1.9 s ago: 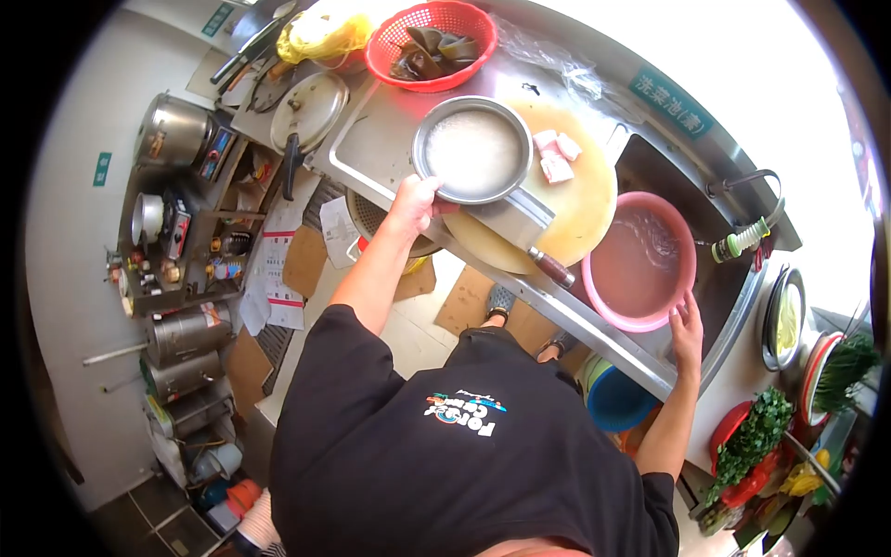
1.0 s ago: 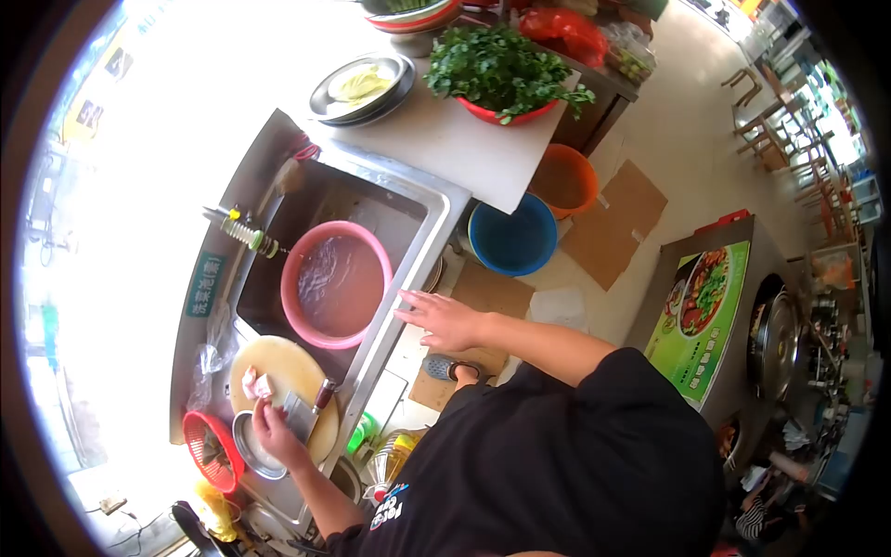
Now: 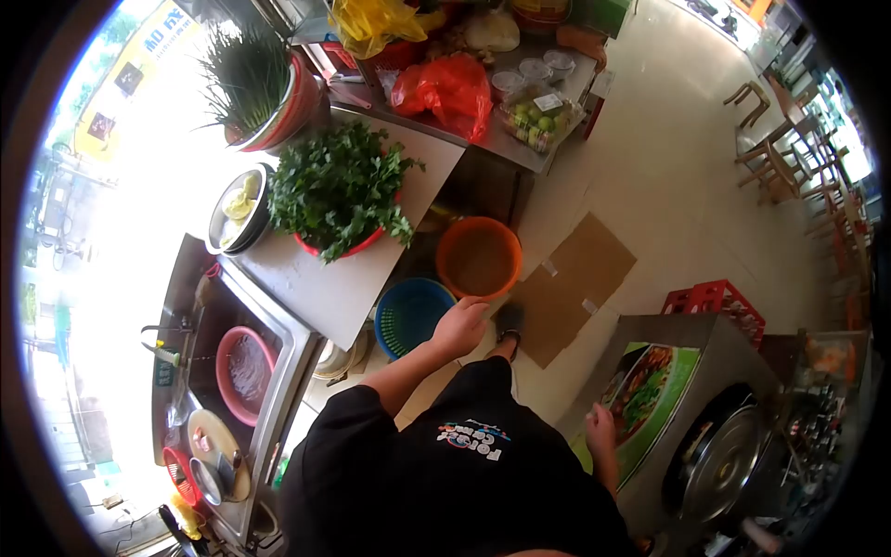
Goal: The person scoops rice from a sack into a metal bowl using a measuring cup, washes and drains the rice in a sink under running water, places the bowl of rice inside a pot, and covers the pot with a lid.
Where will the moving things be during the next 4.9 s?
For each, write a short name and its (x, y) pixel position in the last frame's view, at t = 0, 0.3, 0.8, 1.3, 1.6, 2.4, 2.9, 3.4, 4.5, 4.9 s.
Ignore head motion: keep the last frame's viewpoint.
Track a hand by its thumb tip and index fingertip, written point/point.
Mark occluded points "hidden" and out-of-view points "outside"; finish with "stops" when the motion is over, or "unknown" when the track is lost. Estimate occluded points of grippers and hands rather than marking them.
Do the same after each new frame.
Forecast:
red plastic bag: (444, 93) (444, 93) (444, 93) (447, 80) (444, 74) (459, 70) stops
left hand: (483, 320)/(484, 303) (531, 184)/(530, 170) (477, 109)/(448, 117) (478, 71)/(431, 79) (471, 69)/(448, 64) (505, 66)/(482, 65) (560, 255)/(552, 272) (593, 280)/(595, 283) (652, 226)/(654, 230) (644, 215)/(643, 223)
right hand: (586, 415)/(594, 404) (654, 332)/(656, 323) (676, 208)/(673, 202) (684, 158)/(682, 155) (679, 148)/(677, 147) (650, 120)/(647, 121) (645, 118)/(644, 120) (567, 2)/(559, 1) outside outside

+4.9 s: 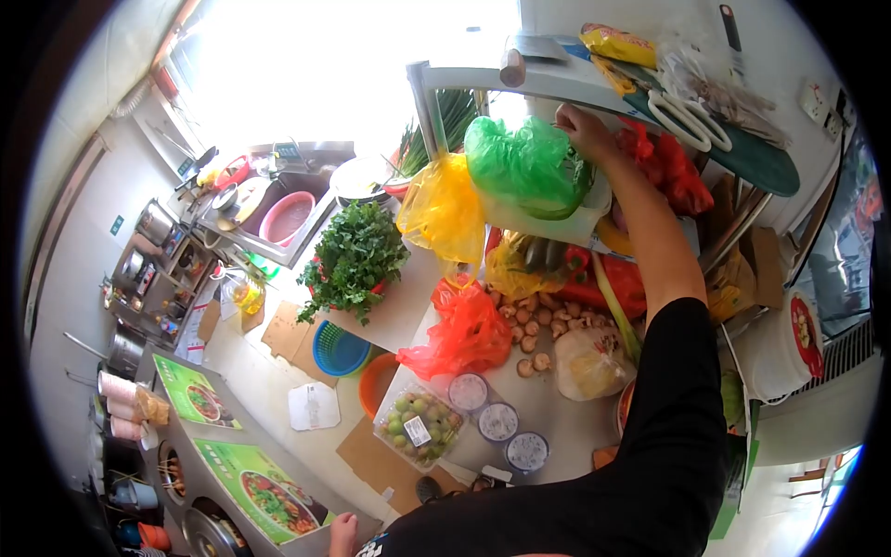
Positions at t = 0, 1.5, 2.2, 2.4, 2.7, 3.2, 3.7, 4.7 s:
round wire steamer rack: hidden hidden hidden hidden (665, 202) (511, 321) (240, 404) (185, 305)
long green pepper: (581, 181) (581, 181) (608, 185) (612, 183) (513, 212) hidden hidden hidden
left hand: (355, 518)/(355, 517) (373, 505)/(374, 505) (592, 213)/(582, 188) (585, 202)/(573, 194) (549, 178)/(525, 173) (457, 321)/(461, 270) (211, 401)/(231, 400) (180, 305)/(184, 307)
right hand: (557, 125)/(565, 123) (580, 112)/(589, 107) (635, 148)/(643, 139) (662, 166)/(671, 160) (684, 181)/(692, 176) (552, 263)/(564, 250) (248, 392)/(252, 384) (186, 297)/(189, 298)

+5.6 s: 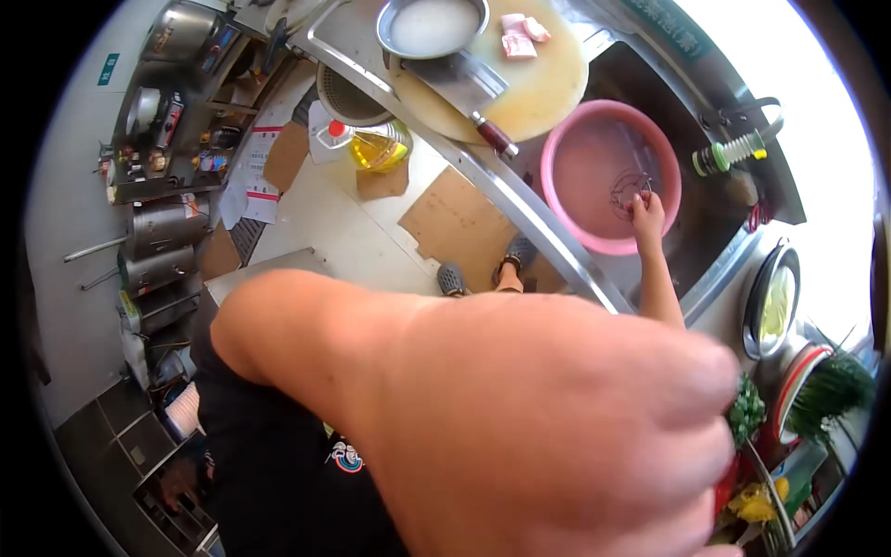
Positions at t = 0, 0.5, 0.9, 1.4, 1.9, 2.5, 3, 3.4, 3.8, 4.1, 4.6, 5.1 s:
round wire steamer rack: (632, 196) (634, 190) (627, 175) (637, 164) (663, 167) (662, 168) (656, 175) (656, 154) (672, 161) (633, 144) (647, 168) (626, 164)
left hand: (612, 466)/(622, 443) (542, 195)/(569, 177) (538, 183)/(557, 169) (639, 146)/(633, 159) (651, 150)/(651, 149) (667, 151)/(667, 165) (666, 152)/(665, 166) (661, 134)/(666, 137) (673, 156)/(677, 162) (650, 164)/(648, 159) (646, 165)/(644, 171) (616, 180)/(604, 161)
right hand: (635, 196)/(636, 196) (612, 180)/(616, 181) (616, 181)/(618, 185) (662, 157)/(650, 161) (728, 136)/(735, 132) (679, 154)/(680, 149) (672, 160)/(672, 157) (671, 157)/(679, 154) (694, 162)/(699, 154) (725, 113)/(738, 108) (653, 180)/(657, 165) (644, 175)/(652, 154)

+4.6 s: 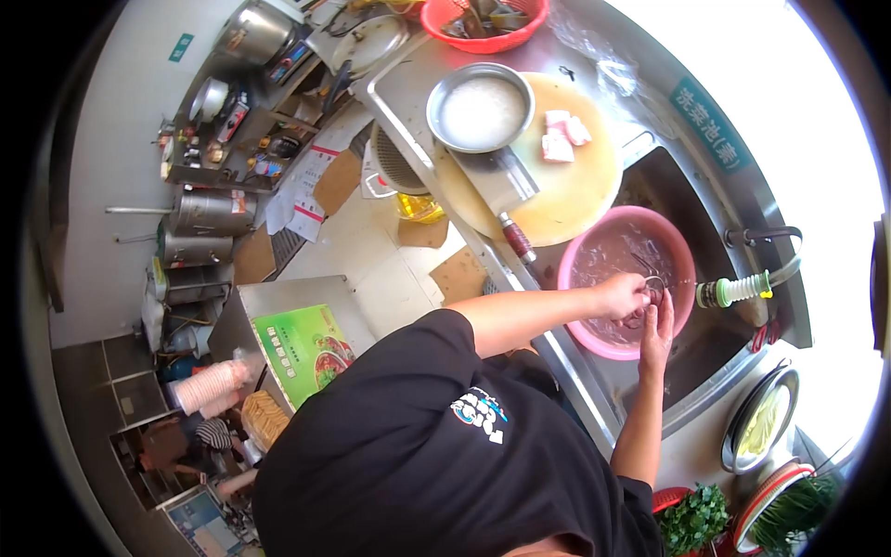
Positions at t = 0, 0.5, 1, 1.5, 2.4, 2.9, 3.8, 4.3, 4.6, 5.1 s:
round wire steamer rack: (650, 295) (622, 300) hidden hidden (499, 283) (567, 251) (366, 259) (366, 250) (353, 251) (276, 248)
left hand: (648, 295)/(645, 299) (605, 319)/(601, 296) (549, 314)/(555, 286) (432, 297)/(444, 262) (458, 288)/(472, 264) (499, 278)/(511, 264) (340, 268)/(346, 259) (341, 257)/(345, 249) (333, 259)/(337, 247) (267, 249)/(268, 241)
right hand: (654, 306)/(663, 291) (638, 311)/(653, 289) (556, 284)/(567, 265) (431, 263)/(442, 245) (477, 236)/(485, 218) (605, 244)/(616, 230) (473, 110)/(473, 96) (479, 134)/(478, 133) (476, 126)/(478, 122) (371, 125)/(376, 111)

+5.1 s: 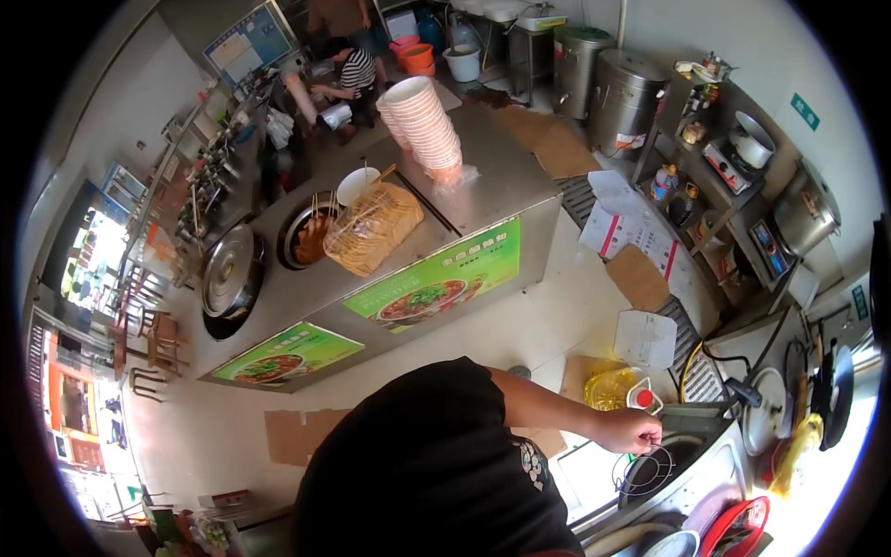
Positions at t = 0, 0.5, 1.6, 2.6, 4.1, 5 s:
round wire steamer rack: (642, 471) (679, 281) (730, 135) (751, 134) (753, 131) hidden
left hand: (645, 450)/(652, 445) (661, 277)/(665, 269) (722, 139)/(722, 137) (683, 104)/(680, 104) (695, 117)/(693, 117) (666, 161)/(664, 163)
right hand: (693, 520)/(701, 517) (740, 377)/(748, 377) (729, 142)/(730, 135) (749, 137)/(750, 137) (763, 136)/(764, 130) (651, 384)/(652, 380)

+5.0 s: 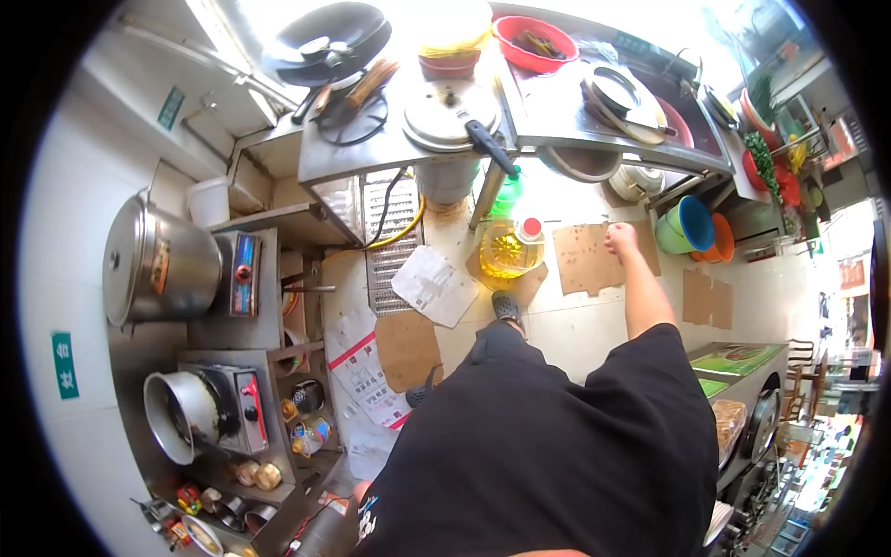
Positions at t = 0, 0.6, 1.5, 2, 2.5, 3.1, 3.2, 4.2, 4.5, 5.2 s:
metal bowl of rice: (614, 89) (622, 81) (667, 96) (703, 111) (717, 113) (713, 108) (707, 103) (341, 244) (229, 373) (151, 431)
left hand: (358, 466)/(359, 465) (438, 359)/(428, 358) (452, 347)/(448, 346) (469, 319)/(465, 320) (533, 269)/(525, 271) (537, 277)/(529, 279) (535, 278)/(527, 279) (429, 467)/(429, 467) (362, 477)/(358, 473) (174, 461)/(172, 455)
right hand: (608, 226)/(605, 229) (627, 107)/(623, 112) (675, 120)/(673, 123) (708, 135)/(705, 138) (721, 136)/(717, 141) (714, 136)/(711, 138) (710, 131)/(707, 133) (390, 197)/(398, 199) (242, 321)/(249, 323) (150, 392)/(154, 390)

